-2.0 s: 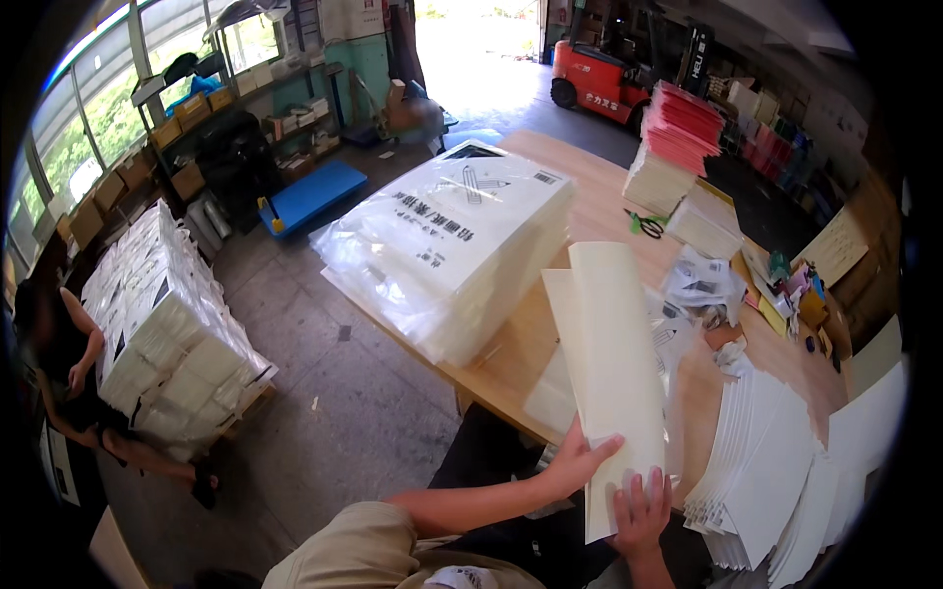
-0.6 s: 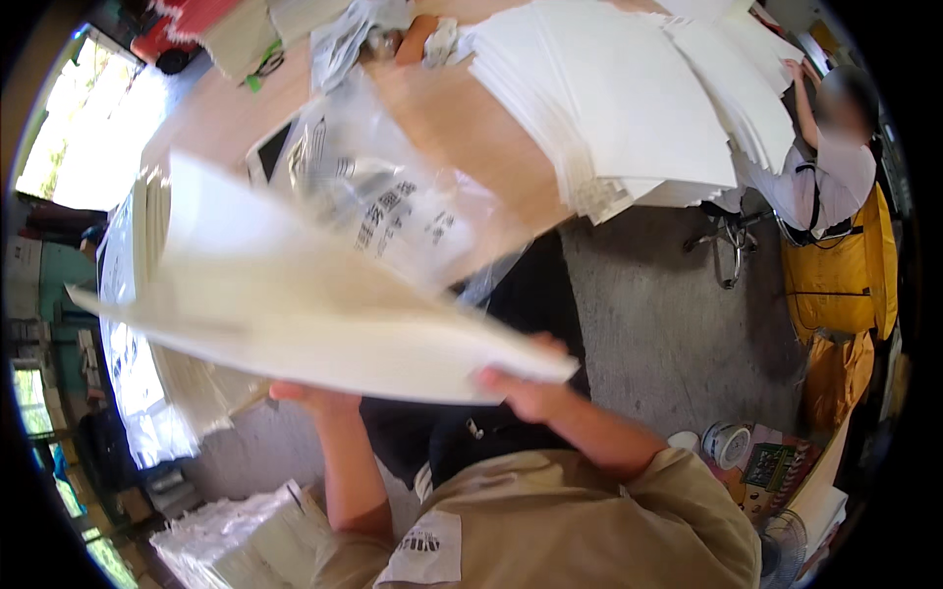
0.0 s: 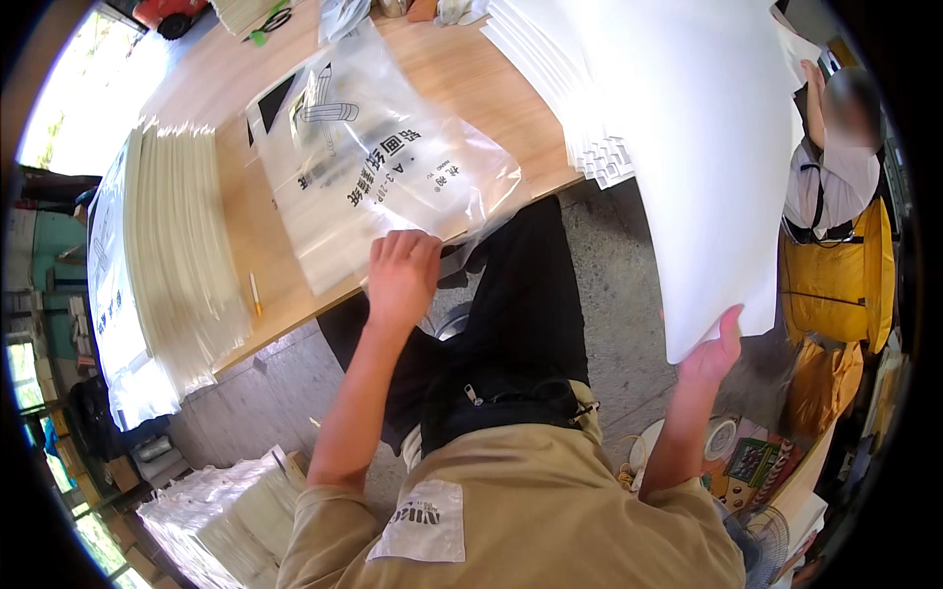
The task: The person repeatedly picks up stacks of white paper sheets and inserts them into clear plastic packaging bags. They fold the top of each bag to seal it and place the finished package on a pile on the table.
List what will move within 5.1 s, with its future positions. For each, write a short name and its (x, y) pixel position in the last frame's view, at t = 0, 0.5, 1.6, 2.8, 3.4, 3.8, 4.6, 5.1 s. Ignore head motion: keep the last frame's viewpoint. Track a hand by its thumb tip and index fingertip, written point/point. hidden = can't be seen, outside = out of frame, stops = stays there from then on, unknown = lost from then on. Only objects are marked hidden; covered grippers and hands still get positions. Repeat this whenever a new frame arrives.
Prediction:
stack of white paper sheets: (700, 162) (578, 273) (570, 249) (527, 238) (507, 244) (496, 225) (519, 230) (536, 233)
clear printed plastic bag: (386, 162) (378, 139) (411, 107) (411, 123) (400, 128) (399, 145) (440, 130) (519, 133)
left hand: (432, 250)/(432, 243) (409, 185)/(404, 175) (415, 196)/(452, 159) (442, 249)/(446, 197) (398, 228)/(389, 216) (430, 286)/(431, 281) (461, 198)/(459, 192) (512, 240)/(505, 229)
right hand: (739, 307)/(723, 274) (702, 382)/(702, 349) (661, 378)/(668, 357) (617, 361)/(629, 333) (612, 357)/(622, 331) (611, 351)/(620, 326) (569, 340)/(586, 306) (547, 319)/(560, 284)

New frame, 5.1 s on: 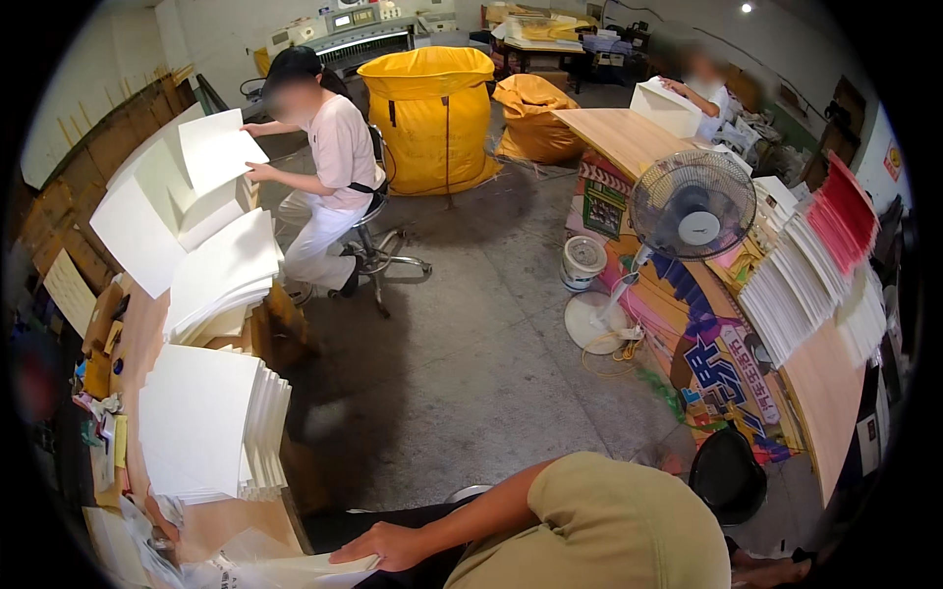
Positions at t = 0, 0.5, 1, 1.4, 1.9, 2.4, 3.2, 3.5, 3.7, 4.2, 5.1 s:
stack of white paper sheets: (295, 571) (293, 558) (285, 561) outside outside outside outside outside outside outside outside
clear printed plastic bag: (236, 567) (267, 549) (265, 550) outside outside outside outside outside outside outside outside
left hand: outside outside outside/(310, 586) outside outside outside outside outside outside outside outside
right hand: (363, 566)/(333, 559) (343, 582)/(319, 566) (336, 581)/(316, 570) (345, 584)/(315, 572) (334, 576)/(321, 569) (315, 586)/(297, 578) (318, 579)/(289, 561) (316, 582)/(301, 571) (319, 584)/(307, 574) (309, 588)/(295, 580) outside/(296, 579)

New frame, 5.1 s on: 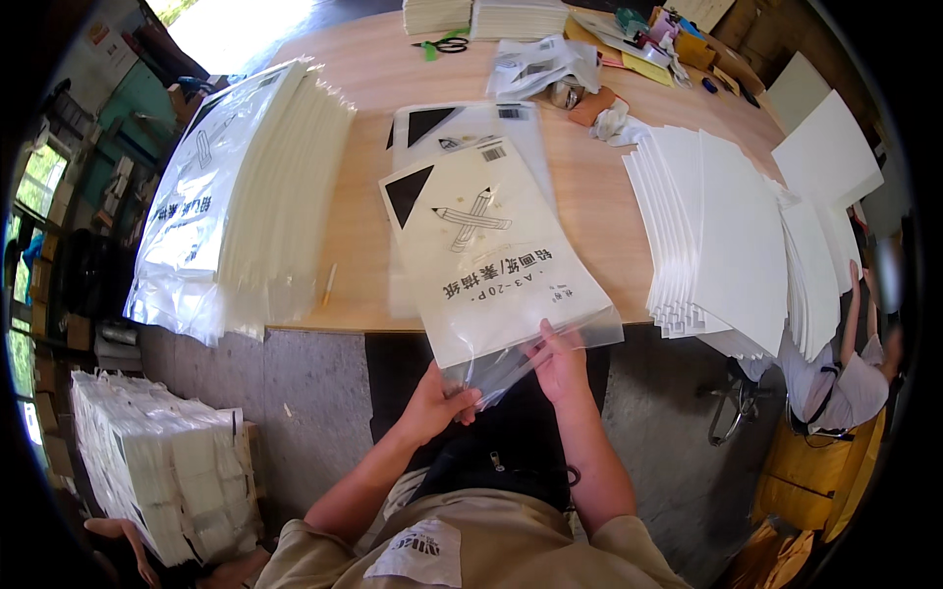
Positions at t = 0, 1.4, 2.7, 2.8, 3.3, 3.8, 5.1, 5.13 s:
stack of white paper sheets: (489, 253) (484, 254) (213, 123) (217, 174) (219, 188) (203, 177) stops
clear printed plastic bag: (494, 265) (491, 268) (209, 139) (214, 187) (214, 203) (197, 187) stops
clear printed plastic bag: (449, 127) (449, 127) (449, 127) (449, 127) (449, 127) (449, 127) (469, 219) (470, 218)
left hand: (477, 393)/(465, 358) (437, 342)/(445, 333) (126, 209)/(124, 179) (135, 229)/(132, 205) (151, 252)/(140, 243) (225, 203)/(224, 172) (509, 297)/(503, 293) (509, 294)/(501, 291)
right hand: (542, 326)/(551, 302) (534, 326)/(538, 311) (245, 333)/(244, 275) (285, 381)/(274, 329) (519, 369)/(505, 347) (548, 362)/(548, 342) (531, 331)/(548, 301) (536, 331)/(554, 304)

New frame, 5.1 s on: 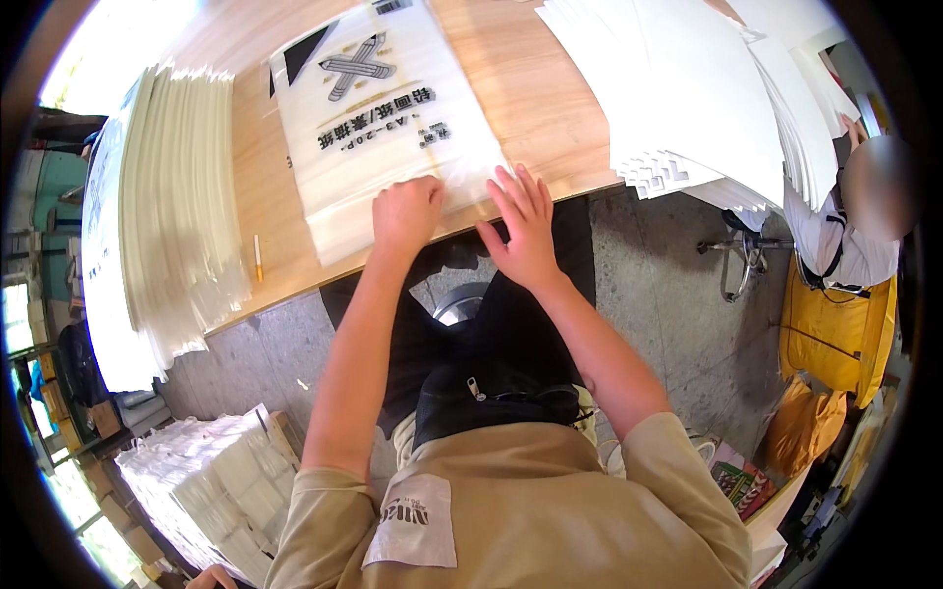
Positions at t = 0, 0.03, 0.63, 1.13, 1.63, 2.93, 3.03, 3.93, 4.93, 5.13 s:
clear printed plastic bag: (386, 125) (386, 125) (388, 124) (390, 126) (385, 115) (475, 172) (485, 170) (461, 176) (483, 151) (463, 174)
left hand: (443, 193)/(434, 191) (441, 191)/(432, 189) (436, 176)/(420, 175) (381, 126)/(365, 119) (371, 122)/(384, 104) (570, 303)/(571, 302) (578, 315)/(581, 313) (560, 332)/(575, 316) (624, 384)/(648, 360) (605, 391)/(635, 358)
right hand: (478, 224)/(485, 185) (483, 223)/(492, 185) (435, 184)/(443, 180) (463, 169)/(461, 179) (494, 165)/(492, 172) (440, 129)/(455, 103) (441, 124)/(458, 99) (400, 88)/(419, 66) (382, 120)/(393, 97) (381, 134)/(390, 112)

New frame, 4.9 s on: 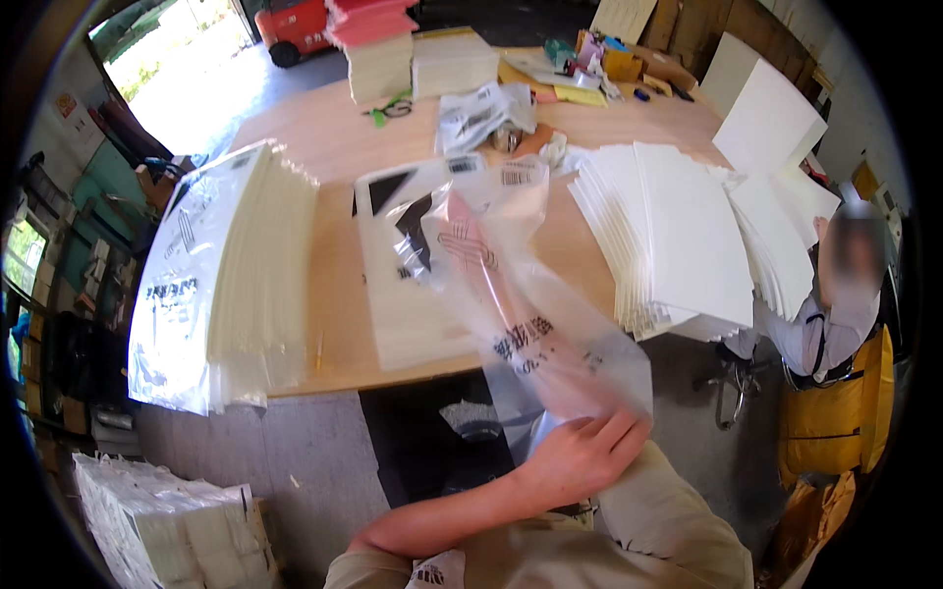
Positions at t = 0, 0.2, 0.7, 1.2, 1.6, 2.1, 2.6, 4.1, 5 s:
clear printed plastic bag: (516, 302) (499, 319) (530, 335) (537, 305) (511, 286) (484, 288) (429, 257) stops
stack of white paper sheets: (693, 233) (693, 233) (693, 233) (693, 233) (693, 233) (693, 233) (676, 236) (583, 279) (454, 322)
left hand: (621, 444)/(635, 422) (607, 454)/(626, 426) (476, 413)/(461, 387) (447, 357)/(451, 348) (410, 325)/(412, 327) (356, 322)/(354, 320) (347, 344)/(331, 333) (476, 329)/(488, 303) (402, 362)/(412, 338)
right hand: (450, 268)/(456, 251) (447, 279)/(453, 262) (445, 254)/(447, 241) (406, 230)/(405, 218) (438, 310)/(440, 279) (691, 342)/(682, 340) (740, 313)/(740, 317) (719, 359)/(719, 332) (578, 416)/(560, 409)

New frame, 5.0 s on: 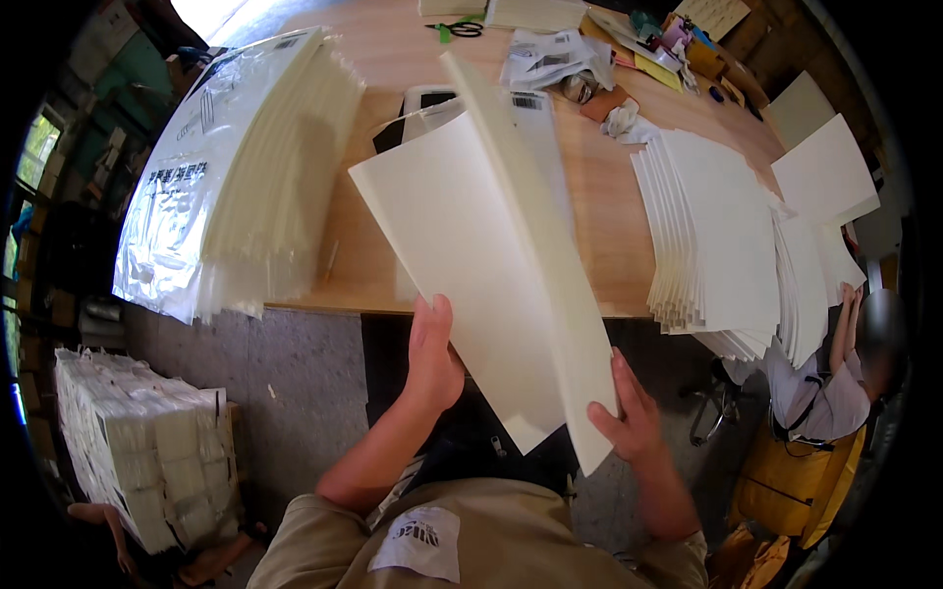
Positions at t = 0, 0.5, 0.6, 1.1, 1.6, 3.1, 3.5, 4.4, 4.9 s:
clear printed plastic bag: (427, 115) (427, 115) (427, 115) (427, 115) (427, 115) (427, 115) (427, 115) (475, 227) (494, 217)
stack of white paper sheets: (501, 265) (473, 280) (467, 287) (471, 270) (486, 277) (559, 202) (567, 208) (727, 240) (705, 328)
left hand: (437, 296)/(451, 271) (473, 287)/(461, 266) (466, 288)/(458, 268) (451, 264)/(443, 252) (465, 257)/(451, 238) (547, 165)/(539, 154) (557, 167)/(543, 151) (506, 342)/(493, 317) (520, 268)/(515, 256)
right hand: (601, 402)/(590, 391) (574, 399)/(534, 400) (572, 397)/(530, 399) (565, 396)/(543, 382) (569, 377)/(557, 358) (632, 320)/(646, 291) (631, 316)/(626, 294) (727, 383)/(731, 359) (712, 472)/(721, 445)

